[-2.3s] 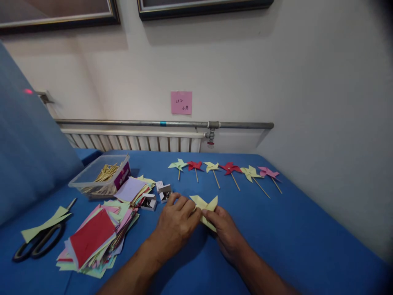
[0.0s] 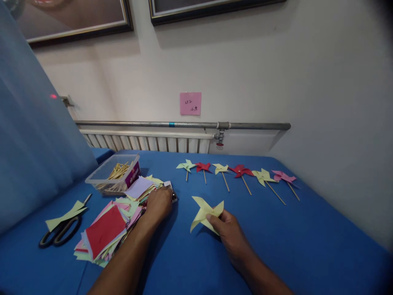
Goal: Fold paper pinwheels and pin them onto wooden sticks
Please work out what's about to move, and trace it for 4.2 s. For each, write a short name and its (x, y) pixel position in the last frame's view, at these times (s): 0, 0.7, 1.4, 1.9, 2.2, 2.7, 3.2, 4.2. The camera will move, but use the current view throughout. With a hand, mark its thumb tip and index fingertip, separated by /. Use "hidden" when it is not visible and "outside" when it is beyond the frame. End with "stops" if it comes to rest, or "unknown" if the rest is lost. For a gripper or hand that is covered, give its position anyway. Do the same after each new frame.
pale yellow paper pinwheel: (206, 214) (207, 213) (214, 208) (214, 208) (214, 208) (214, 208) (214, 208) (207, 214)
small metal thumbtack: hidden hidden (187, 205) (188, 210) (189, 213) hidden hidden hidden
left hand: (168, 196)/(171, 198) (169, 190)/(171, 193) (185, 205)/(184, 205) (183, 214)/(185, 221) (185, 212)/(186, 218) (184, 219)/(186, 222) (182, 221)/(187, 225) (201, 213)/(200, 221)
right hand: (203, 212)/(202, 211) (204, 212)/(203, 211) (212, 207)/(210, 204) (211, 207)/(209, 203) (212, 206)/(209, 202) (212, 207)/(209, 203) (212, 207)/(209, 203) (202, 213)/(200, 212)

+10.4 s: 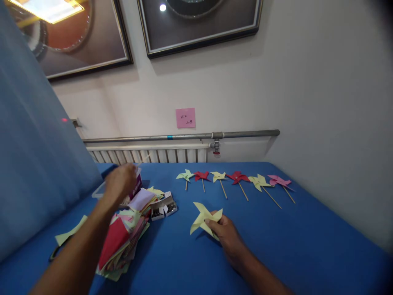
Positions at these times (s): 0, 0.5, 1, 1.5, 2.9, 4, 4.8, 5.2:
pale yellow paper pinwheel: (206, 220) (215, 210) (209, 215) hidden (208, 216) (208, 216) (203, 211) (189, 197)
small metal thumbtack: hidden hidden hidden hidden hidden hidden (204, 211) (189, 197)
thin wooden stick: (141, 161) (193, 211) (194, 217) (195, 223) (195, 223) (195, 224) (188, 229) (185, 232)
left hand: (136, 172)/(138, 173) (187, 215)/(190, 220) (192, 220)/(199, 220) (195, 224)/(199, 231) (194, 225)/(199, 232) (195, 225)/(199, 233) (194, 224)/(194, 228) (192, 212)/(188, 215)
right hand: (204, 218)/(207, 219) (212, 208)/(215, 209) (207, 213)/(211, 212) unknown

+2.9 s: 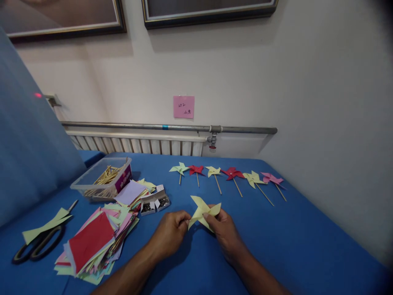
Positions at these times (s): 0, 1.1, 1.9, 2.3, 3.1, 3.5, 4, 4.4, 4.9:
pale yellow paper pinwheel: (203, 212) (203, 213) (199, 208) (183, 192) (178, 188) (187, 186) (251, 171) (272, 178) (272, 178)
small metal thumbtack: hidden hidden (199, 208) (184, 192) (178, 188) (187, 186) (250, 172) hidden hidden
thin wooden stick: (189, 220) (189, 221) (182, 227) (178, 230) (181, 221) (191, 215) (264, 192) (284, 196) (284, 196)
left hand: (187, 221)/(192, 229) (188, 222)/(192, 230) (187, 220)/(188, 224) (186, 208)/(182, 211) (183, 203)/(182, 207) (186, 205)/(182, 209) (191, 210)/(185, 213) (194, 213)/(186, 214) (194, 214)/(186, 214)
right hand: (202, 211)/(202, 209) (201, 211)/(204, 211) (205, 205)/(203, 204) (189, 223)/(194, 234) (183, 237)/(183, 245) (193, 231)/(192, 237) (262, 202)/(260, 209) (288, 207)/(285, 212) (284, 205)/(281, 208)

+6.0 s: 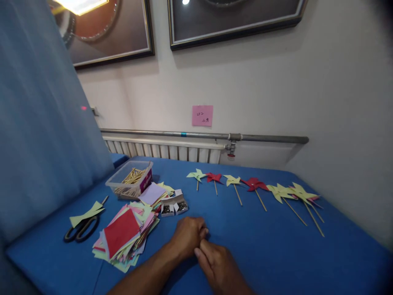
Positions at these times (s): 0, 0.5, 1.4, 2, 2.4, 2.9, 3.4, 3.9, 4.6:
lavender paper square: (152, 193) (152, 193) (152, 193) (156, 191) (154, 190) (185, 192) (225, 219) (220, 225) (217, 228)
left hand: (204, 230)/(205, 236) (203, 227)/(203, 233) (156, 195)/(152, 193) (154, 198)/(153, 202) (152, 197)/(154, 201) (181, 200)/(183, 205) (220, 232)/(220, 229) (214, 216)/(209, 219) (212, 213)/(205, 216)
right hand: (196, 246)/(199, 263) (194, 243)/(196, 258) (199, 243)/(207, 262) (197, 244)/(208, 261) (198, 243)/(208, 260) (211, 225)/(206, 232) (223, 217)/(218, 220) (222, 219)/(214, 220) (219, 222)/(212, 222)

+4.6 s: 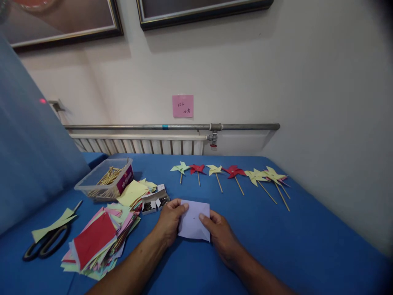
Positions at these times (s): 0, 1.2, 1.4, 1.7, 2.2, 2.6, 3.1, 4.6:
lavender paper square: (194, 220) (193, 227) (193, 222) (194, 221) (194, 217) (197, 220) (199, 221) (202, 222)
left hand: (192, 205)/(186, 208) (191, 203)/(189, 210) (179, 192)/(186, 205) (182, 194)/(186, 209) (192, 208)/(185, 209) (194, 209)/(187, 210) (193, 209)/(189, 210) (194, 216)/(194, 220)
right hand: (198, 212)/(193, 213) (197, 216)/(200, 221) (198, 213)/(200, 218) (198, 212)/(200, 218) (201, 211)/(197, 212) (197, 213)/(194, 210) (195, 216)/(193, 213) (198, 211)/(196, 216)

